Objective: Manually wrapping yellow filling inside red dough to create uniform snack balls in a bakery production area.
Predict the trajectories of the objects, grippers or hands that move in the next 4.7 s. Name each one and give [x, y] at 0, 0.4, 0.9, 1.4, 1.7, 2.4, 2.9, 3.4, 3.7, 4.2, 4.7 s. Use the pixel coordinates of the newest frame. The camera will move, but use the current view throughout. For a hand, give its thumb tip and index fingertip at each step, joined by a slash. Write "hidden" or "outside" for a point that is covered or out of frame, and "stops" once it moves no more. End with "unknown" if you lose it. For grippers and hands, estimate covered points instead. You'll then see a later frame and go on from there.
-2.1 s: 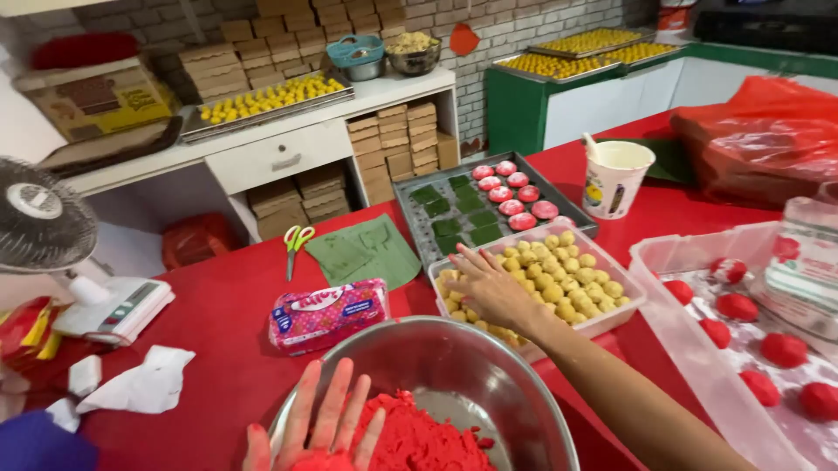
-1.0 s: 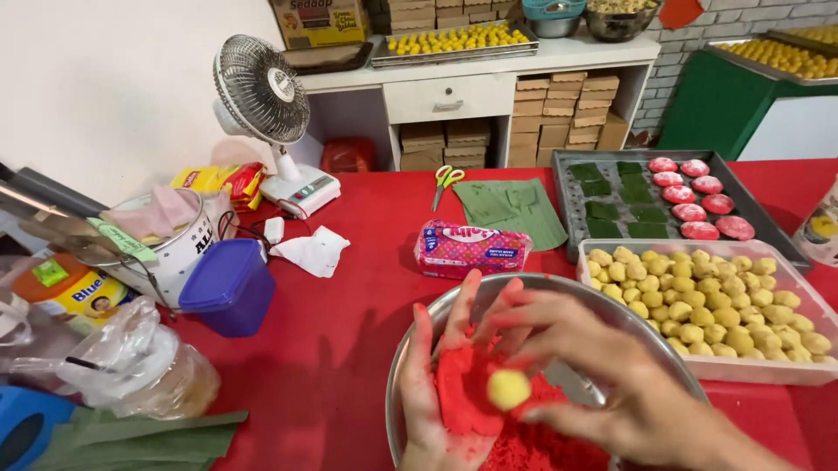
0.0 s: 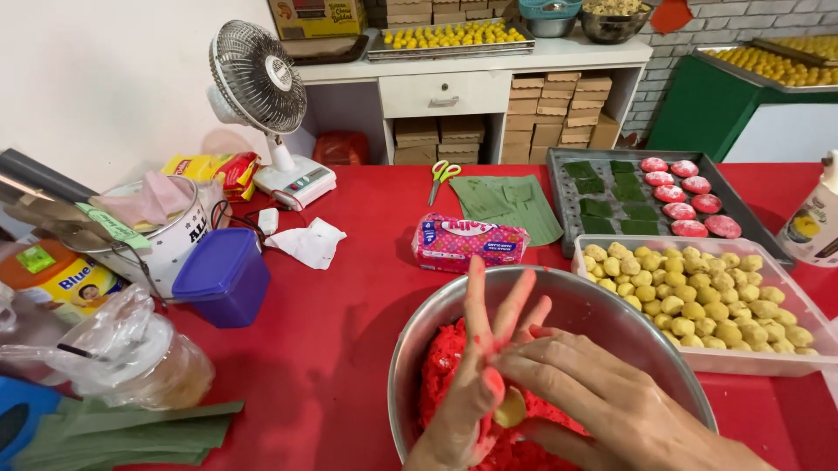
yellow filling ball: [509, 408] [511, 414] [515, 418] [511, 402] [507, 396] [504, 393] [499, 391] [494, 389] [503, 399] [499, 395] [495, 391]
red dough wrapper ball: [492, 411] [498, 409] [509, 407] [501, 403] [500, 399] [488, 389] [489, 389] [482, 388] [485, 400] [489, 400] [491, 387]
left hand: [485, 380]/[478, 261] [484, 399]/[490, 255] [506, 395]/[556, 284] [523, 392]/[554, 318] [501, 377]/[481, 270] [459, 359]/[471, 279] [467, 387]/[500, 304] [427, 371]/[506, 323] [496, 386]/[535, 363] [473, 376]/[518, 357] [468, 362]/[498, 300]
right hand: [518, 434]/[492, 365] [523, 447]/[500, 369] [519, 446]/[509, 375] [503, 425]/[501, 363] [497, 417]/[501, 371] [506, 427]/[492, 345] [502, 423]/[486, 371] [520, 424]/[521, 350] [514, 446]/[526, 359] [494, 458]/[511, 365] [501, 434]/[519, 372]

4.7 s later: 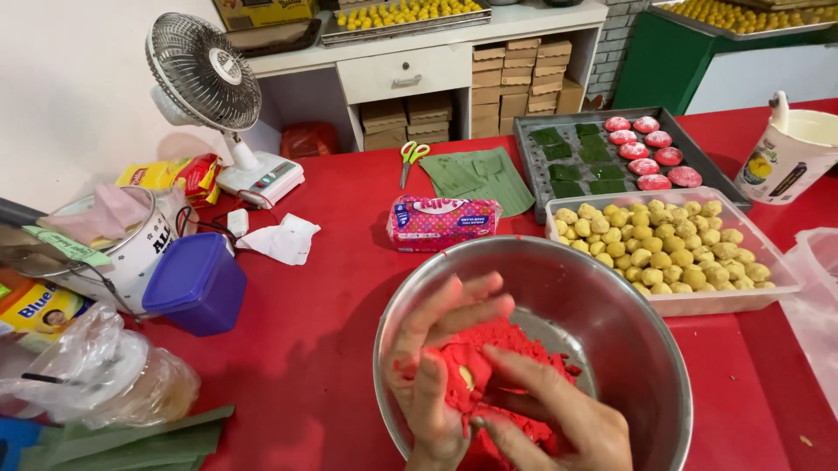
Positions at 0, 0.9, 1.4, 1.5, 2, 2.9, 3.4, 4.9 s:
yellow filling ball: [466, 378] [465, 397] [461, 378] [461, 375] [457, 359] hidden hidden hidden
red dough wrapper ball: [462, 374] [458, 384] [457, 376] [463, 382] [460, 362] [460, 383] [457, 362] [455, 358]
left hand: [430, 355]/[459, 286] [450, 361]/[459, 232] [465, 391]/[454, 228] [459, 355]/[458, 229] [445, 305]/[460, 249] [468, 319]/[437, 239] [438, 290]/[446, 251] [439, 277]/[465, 263]
right hand: [479, 418]/[491, 354] [497, 399]/[477, 364] [487, 410]/[482, 351] [487, 399]/[484, 371] [476, 401]/[464, 380] [479, 412]/[461, 352] [471, 419]/[445, 379] [476, 392]/[443, 354]

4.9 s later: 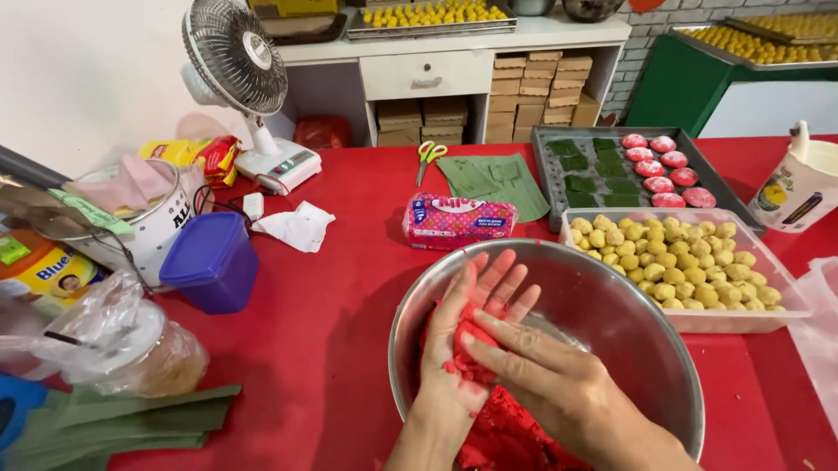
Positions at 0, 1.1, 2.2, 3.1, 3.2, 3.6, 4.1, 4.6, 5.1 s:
red dough wrapper ball: [477, 348] [478, 350] [486, 363] [490, 366] [491, 361] [516, 341] [509, 352] [551, 384] [541, 382]
left hand: [464, 270]/[489, 259] [448, 274]/[482, 243] [441, 272]/[499, 235] [430, 281]/[485, 239] [439, 285]/[481, 253] [461, 283]/[501, 260] [472, 280]/[509, 267] [487, 334]/[465, 253] [500, 320]/[535, 276]
right hand: [499, 381]/[470, 341] [494, 400]/[468, 347] [489, 401]/[478, 311] [542, 395]/[490, 289] [493, 389]/[476, 305] [526, 309]/[489, 280] [581, 316]/[535, 247] [557, 412]/[529, 321] [548, 427]/[488, 311]

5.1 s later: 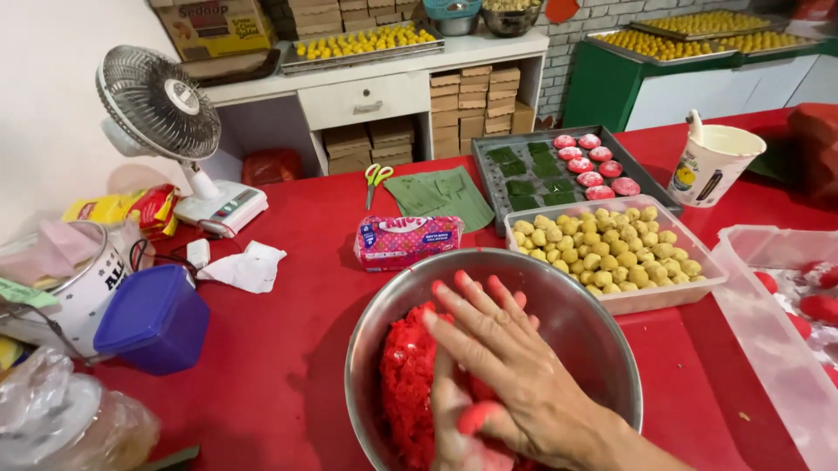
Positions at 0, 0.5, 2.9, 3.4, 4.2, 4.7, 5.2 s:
red dough wrapper ball: [483, 389] hidden [786, 271] [816, 304] stops
left hand: [447, 333]/[475, 285] [403, 315]/[453, 268] unknown
right hand: [485, 432]/[426, 328] [477, 458]/[420, 398] [748, 298]/[761, 283] [772, 268]/[768, 269] [521, 371]/[493, 326] [509, 409]/[501, 388] [523, 413]/[508, 388]

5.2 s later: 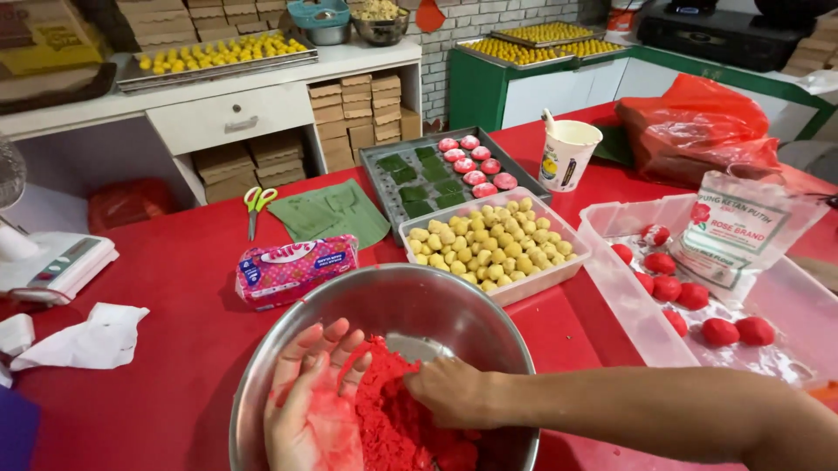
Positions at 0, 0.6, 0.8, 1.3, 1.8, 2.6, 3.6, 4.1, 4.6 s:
red dough lump: hidden hidden hidden [334, 400] [326, 408] [318, 414] [319, 415] [332, 421] [325, 418]
left hand: [319, 361]/[317, 332] [317, 360]/[315, 331] [312, 362]/[313, 334] [314, 345]/[350, 314] [292, 351]/[321, 305] [274, 364]/[293, 314] [278, 363]/[307, 311] [315, 360]/[309, 301] [291, 354]/[314, 307]
right hand: [443, 412]/[426, 392] [428, 410]/[431, 389] [419, 418]/[425, 380] [353, 422]/[338, 384] [343, 411]/[329, 382] [410, 396]/[385, 401] [355, 425]/[330, 391] [355, 420]/[332, 399] [352, 430]/[331, 424]

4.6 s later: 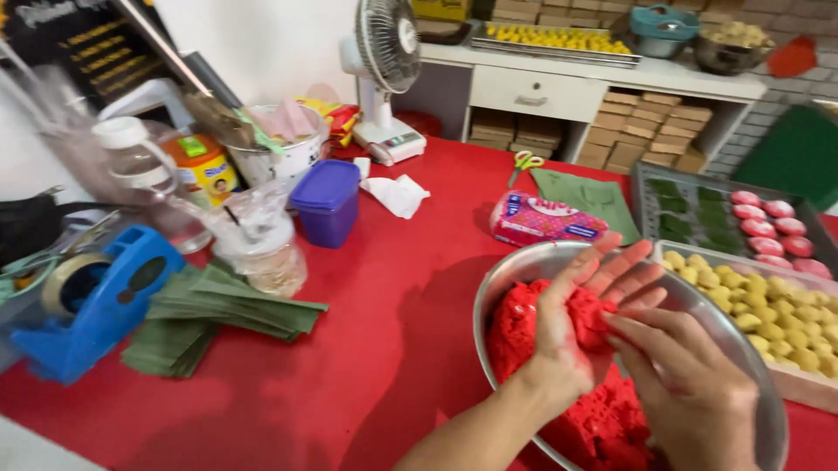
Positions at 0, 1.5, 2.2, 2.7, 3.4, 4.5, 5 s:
red dough lump: [591, 318] [576, 309] [598, 322] [604, 324] [596, 322] [597, 324] [607, 327]
left hand: [590, 260]/[620, 240] [564, 254]/[595, 232] [573, 247]/[637, 229] [588, 252]/[645, 237] [571, 248]/[637, 232] [580, 257]/[636, 246] [586, 258]/[637, 249]
right hand: [617, 337]/[609, 321] [631, 357]/[639, 314] [637, 379]/[634, 317] [613, 384]/[618, 315] [633, 396]/[632, 324] [592, 400]/[603, 325] [608, 407]/[605, 325]

